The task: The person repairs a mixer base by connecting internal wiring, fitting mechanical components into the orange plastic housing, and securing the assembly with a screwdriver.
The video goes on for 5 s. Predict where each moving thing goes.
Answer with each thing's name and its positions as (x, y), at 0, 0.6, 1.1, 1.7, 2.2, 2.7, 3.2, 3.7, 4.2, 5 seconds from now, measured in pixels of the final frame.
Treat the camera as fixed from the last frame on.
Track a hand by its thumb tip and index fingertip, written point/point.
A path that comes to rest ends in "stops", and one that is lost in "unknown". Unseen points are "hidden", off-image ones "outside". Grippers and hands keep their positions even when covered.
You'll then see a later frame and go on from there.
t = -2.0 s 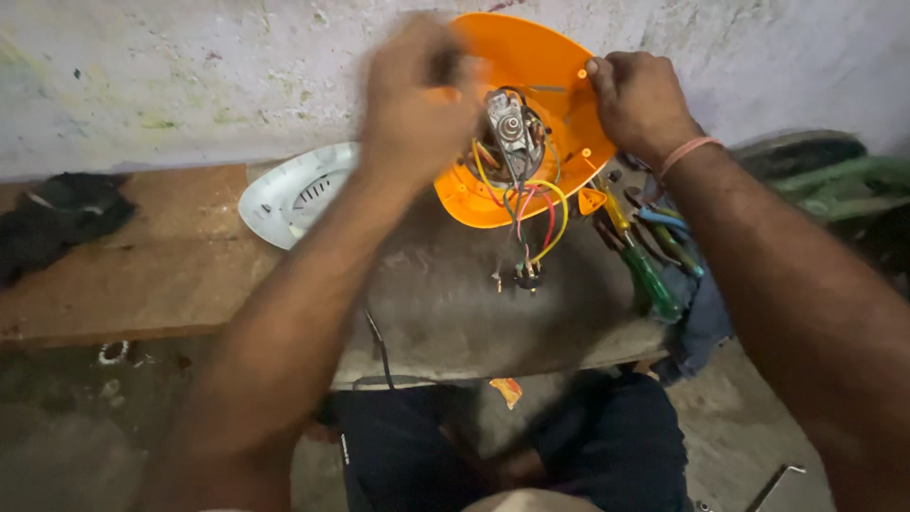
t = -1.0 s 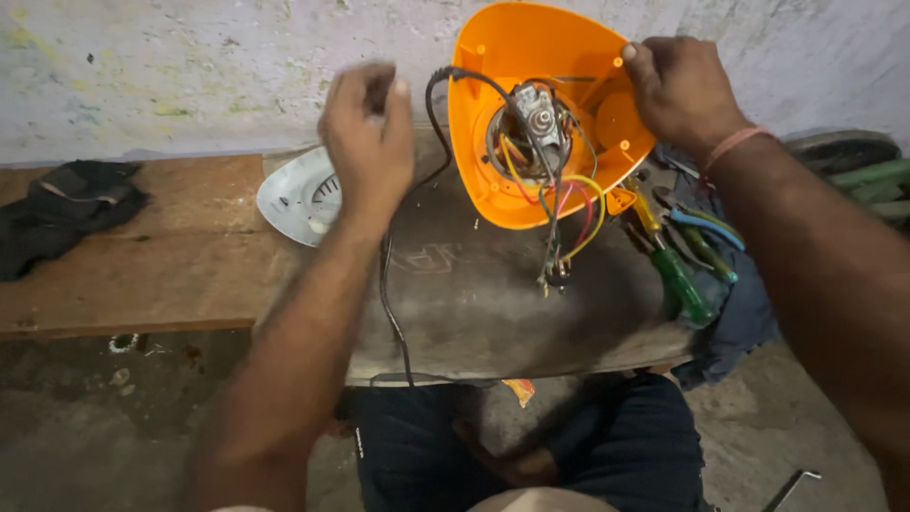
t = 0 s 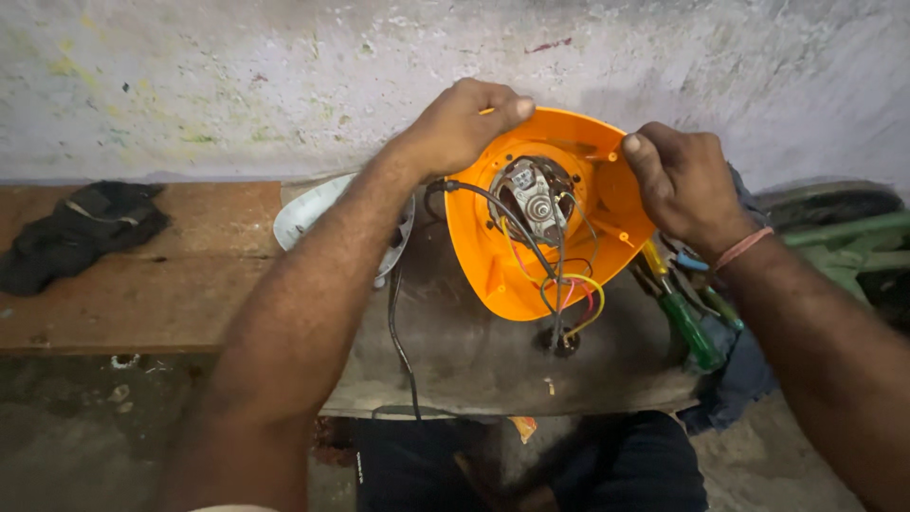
orange mixer housing with motor: (547, 210) (562, 212) (565, 213) (567, 208) (567, 201) (569, 199) (568, 190) stops
left hand: (527, 111)/(519, 126) (540, 104)/(533, 114) (547, 117)/(522, 129) (542, 107)/(507, 130) (516, 137)/(524, 126) (525, 105)/(524, 122) (518, 95)/(519, 116) stops
right hand: (627, 138)/(635, 160) (541, 215)/(561, 180) (526, 226)/(562, 195) (524, 228)/(560, 198) (535, 218)/(561, 187) (529, 246)/(524, 231) (516, 243)/(502, 213) (514, 234)/(499, 202) (519, 247)/(507, 219) (530, 255)/(518, 231)

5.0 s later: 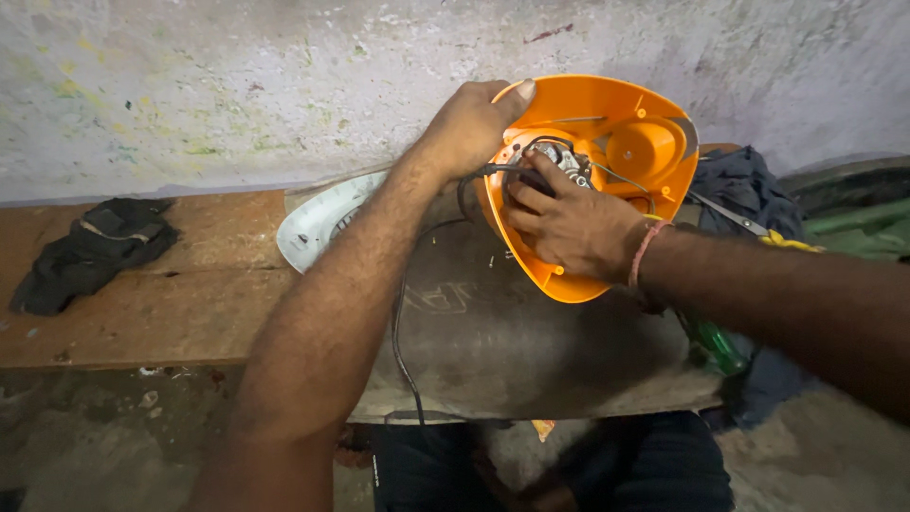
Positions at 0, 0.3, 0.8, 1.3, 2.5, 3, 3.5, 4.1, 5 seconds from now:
orange mixer housing with motor: (591, 185) (593, 189) (577, 197) (561, 204) (576, 220) (578, 214) (586, 204) (592, 192) (612, 164)
left hand: (530, 87)/(533, 104) (534, 90)/(538, 102) (532, 98)/(537, 110) (509, 111)/(519, 122) (501, 151)/(537, 123) (510, 145)/(541, 123) (517, 127)/(532, 123) (543, 100)/(545, 118) (520, 239)/(504, 225)
right hand: (548, 252)/(535, 227) (546, 253)/(517, 218) (685, 148)/(705, 108) (665, 174)/(660, 162) (673, 193)/(674, 167) (672, 188)/(675, 173) (674, 181)/(673, 167) (686, 171)/(717, 149) (615, 225)/(628, 219)

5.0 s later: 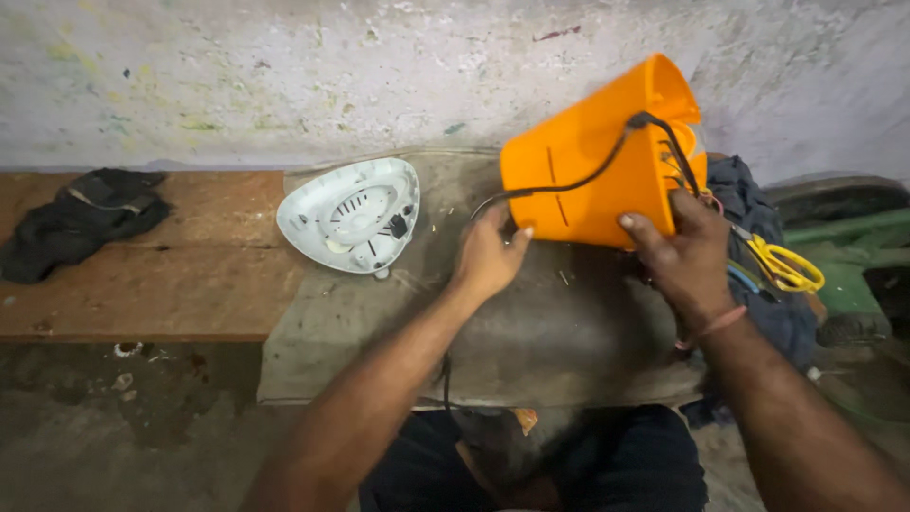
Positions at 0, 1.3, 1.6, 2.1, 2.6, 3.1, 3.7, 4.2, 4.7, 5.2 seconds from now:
orange mixer housing with motor: (628, 159) (663, 149) (662, 153) (662, 149) (661, 151) (675, 155) (639, 148) (635, 151) stops
orange mixer top cover: (532, 185) (570, 167) (569, 170) (570, 166) (570, 170) (558, 174) (493, 162) (477, 169) (410, 159) (337, 191)
left hand: (530, 230)/(514, 215) (573, 190)/(572, 170) (570, 194)/(571, 173) (572, 193)/(568, 176) (564, 195)/(557, 169) (552, 204)/(549, 178) (500, 189)/(466, 158) (511, 199)/(472, 152) (457, 176)/(432, 135) (387, 172)/(369, 151)
right hand: (630, 219)/(642, 214) (672, 188)/(669, 181) (674, 193)/(674, 180) (663, 190)/(662, 182) (677, 185)/(671, 176) (684, 184)/(684, 169) (660, 179)/(656, 172) (657, 182)/(653, 179) (653, 184)/(648, 179) (651, 186)/(649, 183)

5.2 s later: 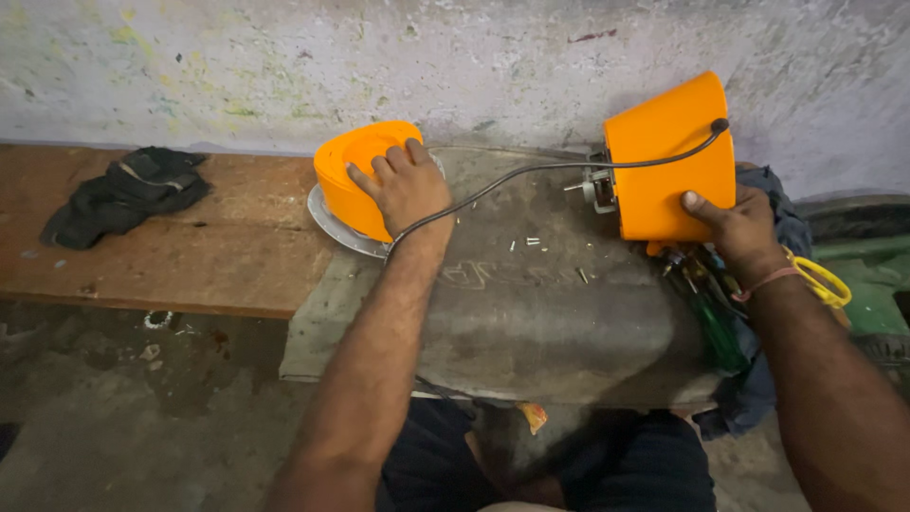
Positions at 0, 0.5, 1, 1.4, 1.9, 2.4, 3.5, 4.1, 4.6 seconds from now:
orange mixer housing with motor: (670, 162) (671, 163) (670, 159) (673, 158) (677, 140) (610, 181) (600, 224) stops
left hand: (421, 164)/(404, 142) (568, 269)/(574, 215) (532, 170)/(524, 160) (598, 192)/(593, 148) (595, 168)/(582, 134) (603, 130)/(566, 99) (613, 183)/(598, 135) (586, 155)/(583, 131) (567, 176)/(569, 165)
right hand: (686, 197)/(685, 193) (689, 197)/(684, 192) (689, 194)/(684, 193) (694, 193)/(688, 188) (694, 191)/(685, 185) (639, 224)/(617, 247) (688, 301)/(702, 290) (725, 327)/(746, 306) (731, 282)/(747, 282)

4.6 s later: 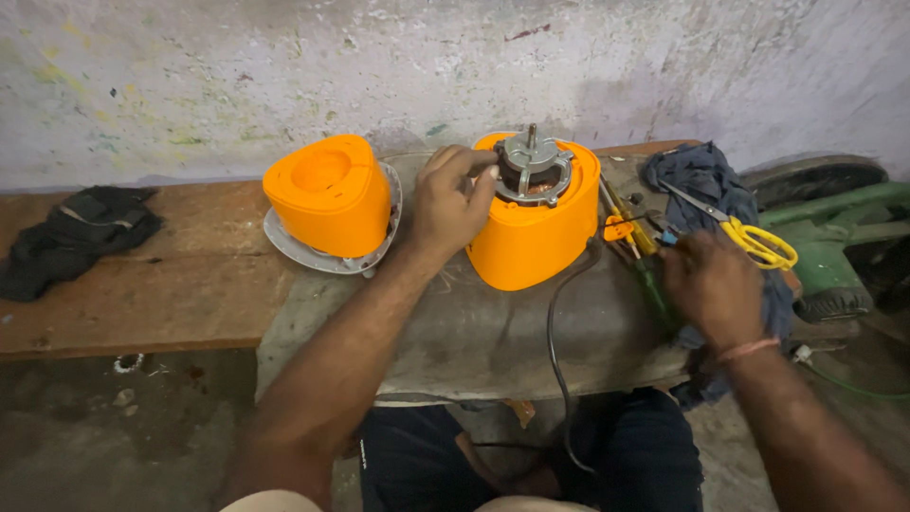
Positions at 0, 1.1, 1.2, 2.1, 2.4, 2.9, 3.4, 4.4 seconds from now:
yellow-handled screwdriver: (643, 239) (618, 89) (603, 86) (584, 89) (576, 89) (572, 99) (583, 76) (570, 56)
left hand: (492, 170)/(492, 159) (559, 167)/(565, 133) (565, 166)/(570, 142) (560, 170)/(559, 159) (565, 165)/(555, 164) (564, 167)/(549, 167) (554, 162)/(557, 149) (561, 166)/(548, 163)
right hand: (663, 251)/(678, 249) (645, 61)/(656, 30) (613, 59)/(627, 23) (592, 58)/(578, 29) outside/(551, 34) outside/(581, 46) outside/(576, 15) (600, 36)/(564, 52)

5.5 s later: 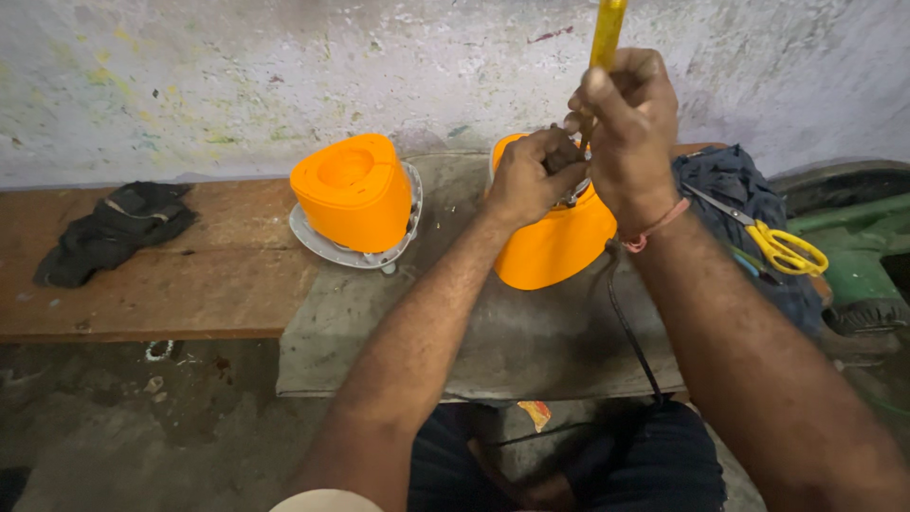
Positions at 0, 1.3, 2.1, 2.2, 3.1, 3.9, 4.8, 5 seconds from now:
yellow-handled screwdriver: (600, 64) (605, 61) (598, 64) (603, 60) (587, 72) (577, 75) (596, 67) (592, 64)
right hand: (615, 68)/(604, 73) (605, 69)/(593, 76) (597, 76)/(585, 82) (604, 70)/(584, 77) (562, 107)/(575, 85) (560, 122)/(584, 98) (572, 125)/(589, 100) (587, 118)/(603, 80)

